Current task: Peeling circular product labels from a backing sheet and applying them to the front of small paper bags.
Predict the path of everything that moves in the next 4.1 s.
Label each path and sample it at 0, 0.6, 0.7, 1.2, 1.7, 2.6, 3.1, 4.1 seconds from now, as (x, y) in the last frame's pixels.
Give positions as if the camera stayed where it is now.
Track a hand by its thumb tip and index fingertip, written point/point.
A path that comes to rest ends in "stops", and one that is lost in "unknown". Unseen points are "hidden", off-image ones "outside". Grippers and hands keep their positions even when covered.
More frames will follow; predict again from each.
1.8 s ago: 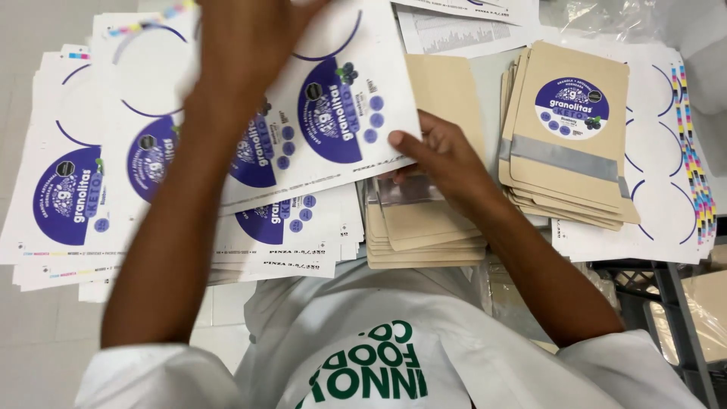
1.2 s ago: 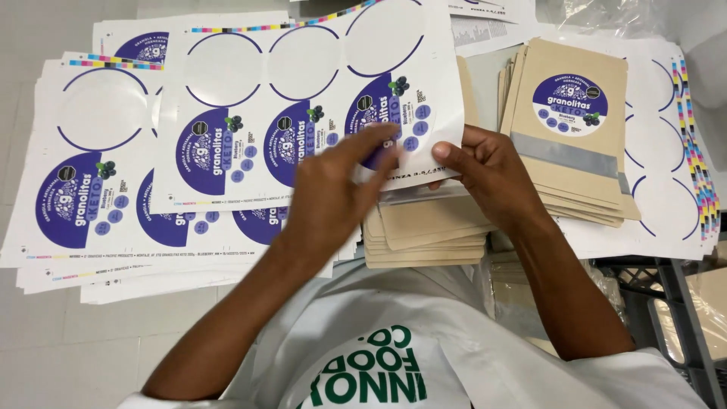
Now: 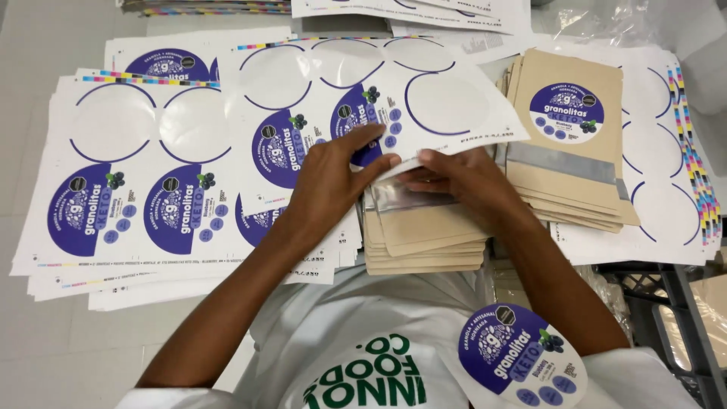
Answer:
white label backing sheet: (363, 114) (390, 90) (383, 79) (387, 111) (419, 75) (408, 11) stops
round purple granolitas label: (366, 119) (337, 80) (302, 76) (367, 375) stops
round purple granolitas label: (286, 147) (303, 160) (311, 155) (334, 154) (359, 89) (429, 128) (422, 130) (430, 140)
kraft paper bag with window: (429, 204) (429, 204) (429, 204) (429, 204) (429, 204) (429, 204) (429, 204) (432, 160)
left hand: (398, 158)/(383, 124) (297, 72)/(304, 76) (273, 64)/(276, 64) (351, 188)/(335, 149) (334, 114)/(343, 112) (398, 162)/(371, 100) (391, 120)/(381, 131) (383, 77)/(375, 66)
right hand: (424, 153)/(428, 142) (442, 150)/(435, 137) (456, 150)/(449, 137) (416, 149)/(400, 165) (405, 135)/(394, 121) (450, 115)/(452, 144) (449, 109)/(452, 128) (472, 154)/(488, 143)

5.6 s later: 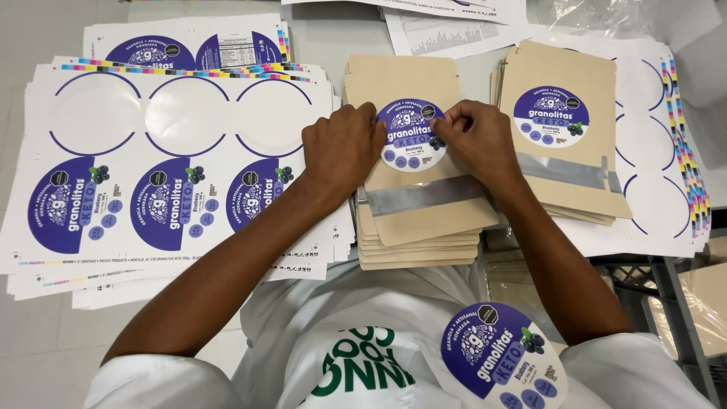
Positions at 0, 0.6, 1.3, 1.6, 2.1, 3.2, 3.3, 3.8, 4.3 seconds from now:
white label backing sheet: (176, 162) (176, 162) (176, 162) (176, 162) (176, 162) (176, 162) (176, 162) (164, 158) (193, 98)
round purple granolitas label: (502, 357) (502, 357) (524, 299) (435, 190) (410, 122) (412, 111) (412, 108) (565, 123) (565, 123)
round purple granolitas label: (411, 135) (410, 134) (561, 105) (561, 105) (561, 105) (561, 105) (561, 105) hidden hidden
round purple granolitas label: (264, 198) (264, 198) (264, 198) (264, 198) (264, 198) (264, 198) (264, 198) (259, 183) (292, 141)
round purple granolitas label: (174, 204) (174, 204) (174, 204) (174, 204) (174, 204) (174, 204) (174, 204) (197, 196) (208, 158)
round purple granolitas label: (75, 206) (75, 206) (75, 206) (75, 206) (75, 206) (75, 206) (75, 206) (63, 213) (137, 194)
kraft paper bag with window: (413, 151) (415, 148) (564, 127) (564, 127) (564, 127) (564, 127) (564, 127) hidden hidden
kraft paper bag with window: hidden hidden (408, 129) (408, 129) (408, 129) (415, 127) (413, 124) (561, 145) (561, 145)
left hand: (380, 122)/(365, 133) (368, 86)/(357, 70) (486, 248)/(487, 247) (438, 144)/(442, 116) (376, 116)/(363, 134) (370, 62)/(363, 38) (364, 54)/(354, 28) (294, 101)/(280, 54) (321, 72)/(306, 34)
right hand: (432, 121)/(444, 131) (431, 195)/(425, 157) (604, 114)/(610, 107) (454, 166)/(457, 167) (426, 117)/(436, 126) (429, 131)/(474, 78) (465, 117)/(485, 107) (603, 105)/(633, 83) (368, 168)/(368, 161)

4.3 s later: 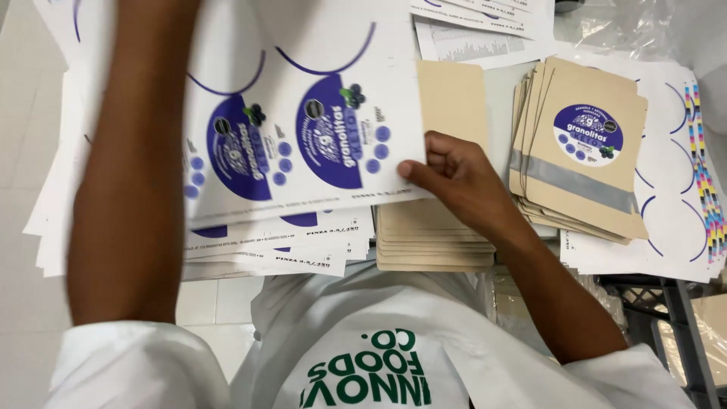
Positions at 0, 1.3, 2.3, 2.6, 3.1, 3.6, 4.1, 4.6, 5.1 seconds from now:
white label backing sheet: (244, 85) (375, 116) (443, 105) (451, 106) (436, 104) (468, 19) (463, 1) stops
round purple granolitas label: (343, 131) (537, 370) stops
round purple granolitas label: (249, 145) (375, 139) (362, 98) (374, 362) (362, 358) stops
round purple granolitas label: (193, 170) (300, 168) (336, 172) (367, 151) (383, 141) outside (404, 101) (442, 128) (429, 130)
left hand: (359, 72)/(348, 35) (410, 210)/(398, 163) (323, 99)/(330, 98) (339, 398)/(390, 386) (400, 169)/(392, 149) outside/(212, 15) (379, 142)/(380, 93) (412, 106)/(398, 128) (400, 114)/(387, 116)
right hand: (398, 168)/(397, 162) (526, 127)/(492, 131) (469, 176)/(462, 169) (498, 166)/(496, 179) (416, 169)/(406, 178) (474, 51)/(469, 54) (454, 55)/(425, 100) (473, 118)/(469, 131) (460, 117)/(471, 132)

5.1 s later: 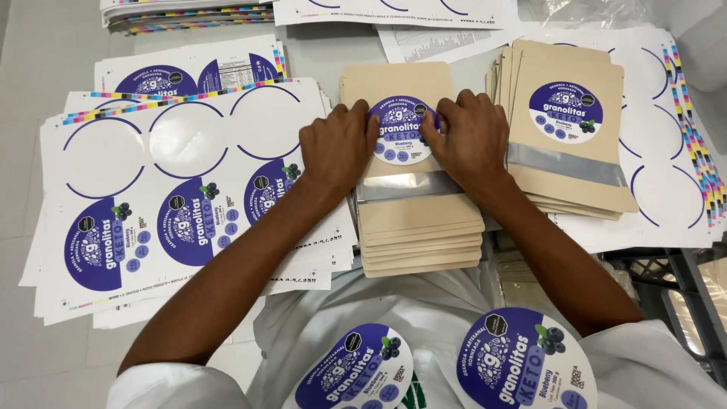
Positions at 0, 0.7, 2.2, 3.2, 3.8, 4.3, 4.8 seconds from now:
round purple granolitas label: (526, 364) (526, 364) (526, 364) (526, 364) (508, 270) (408, 127) (403, 136)
round purple granolitas label: (353, 370) (353, 370) (405, 126) (432, 108) (553, 101) stops
round purple granolitas label: (402, 131) (408, 126) (550, 104) (550, 104) hidden hidden hidden
kraft paper bag with window: (407, 150) (414, 140) (563, 124) (563, 124) hidden hidden hidden
kraft paper bag with window: hidden hidden (410, 152) (435, 125) (562, 122) stops
left hand: (370, 118)/(358, 123) (368, 81)/(363, 46) (375, 126)/(362, 138) (385, 80)/(363, 46) (479, 222)/(487, 213) (379, 123)/(368, 138) (377, 127)/(364, 125)
right hand: (431, 114)/(444, 127) (435, 174)/(457, 118) (422, 130)/(433, 132) (485, 137)/(490, 135) (552, 114)/(534, 123) (423, 129)/(431, 133) (419, 141)/(438, 142)

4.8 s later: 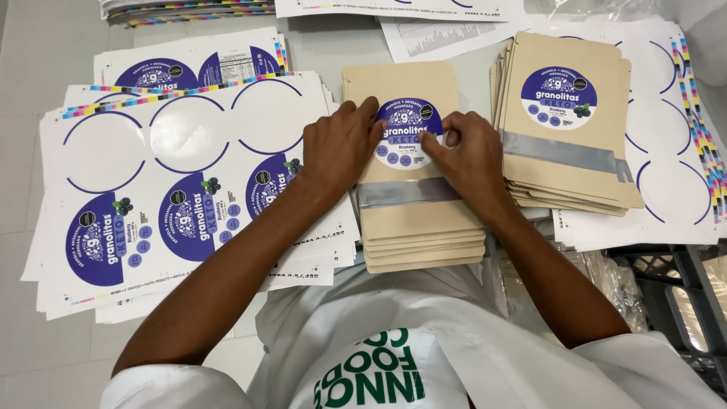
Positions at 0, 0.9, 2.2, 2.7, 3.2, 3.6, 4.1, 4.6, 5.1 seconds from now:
white label backing sheet: (191, 180) (191, 180) (305, 152) (355, 127) (368, 128) (384, 134) (401, 110) (410, 111) (413, 32)
round purple granolitas label: (407, 133) (453, 110) (574, 108) stops
round purple granolitas label: (275, 189) (275, 189) (385, 154) (543, 365) (535, 361) stops
round purple granolitas label: (200, 215) (200, 215) (300, 192) (361, 159) (357, 161) (365, 163) (377, 382) (362, 373) (362, 373)
round purple granolitas label: hidden hidden (223, 212) (282, 191) (285, 205) (288, 206) (345, 176) (358, 152) (261, 49)
kraft paper bag with window: (411, 151) (460, 125) (580, 123) stops
left hand: (380, 123)/(367, 121) (349, 83)/(333, 46) (376, 155)/(378, 153) (444, 346)/(477, 310) (386, 180)/(381, 164) (377, 172)/(379, 171) outside/(364, 395) (380, 191)/(372, 168) (211, 56)/(236, 56)
right hand: (423, 137)/(441, 139) (512, 127)/(532, 136) (425, 173)/(412, 174) (496, 132)/(479, 140) (394, 176)/(397, 155) (404, 179)/(400, 159) (473, 137)/(467, 130) (388, 171)/(386, 153) (432, 58)/(437, 72)

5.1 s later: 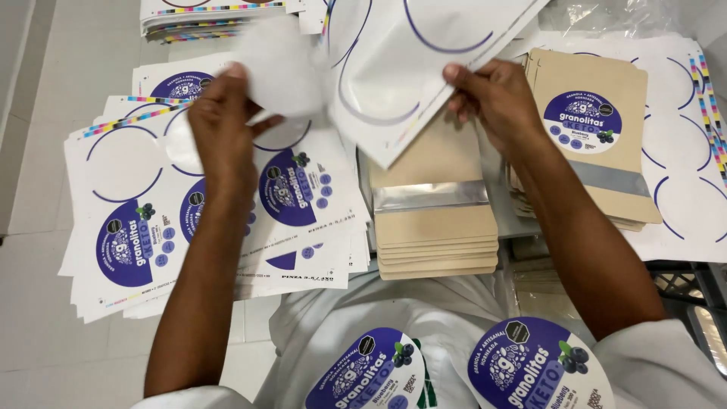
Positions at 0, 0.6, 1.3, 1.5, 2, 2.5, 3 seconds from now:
white label backing sheet: (420, 51) (419, 26) stops
round purple granolitas label: (366, 374) (366, 374) (366, 374) (366, 374) (366, 374) (366, 374) (356, 236)
round purple granolitas label: (281, 66) (380, 122) (422, 138) (419, 141) (419, 140) (562, 80) (581, 109)
kraft paper bag with window: (429, 168) (429, 168) (429, 168) (429, 168) (425, 159) (566, 106) (586, 128)
left hand: (235, 72)/(258, 71) (358, 159)/(356, 112) (395, 120)/(386, 135) (394, 123)/(382, 123) (382, 105)/(372, 81) (387, 260)/(391, 249) (388, 186)/(382, 183)
right hand: (442, 73)/(447, 86) (416, 83)/(410, 85) (453, 112)/(456, 128) (446, 116)/(460, 133) (414, 214)/(396, 171) (615, 115)/(621, 111) (462, 155)/(451, 157)

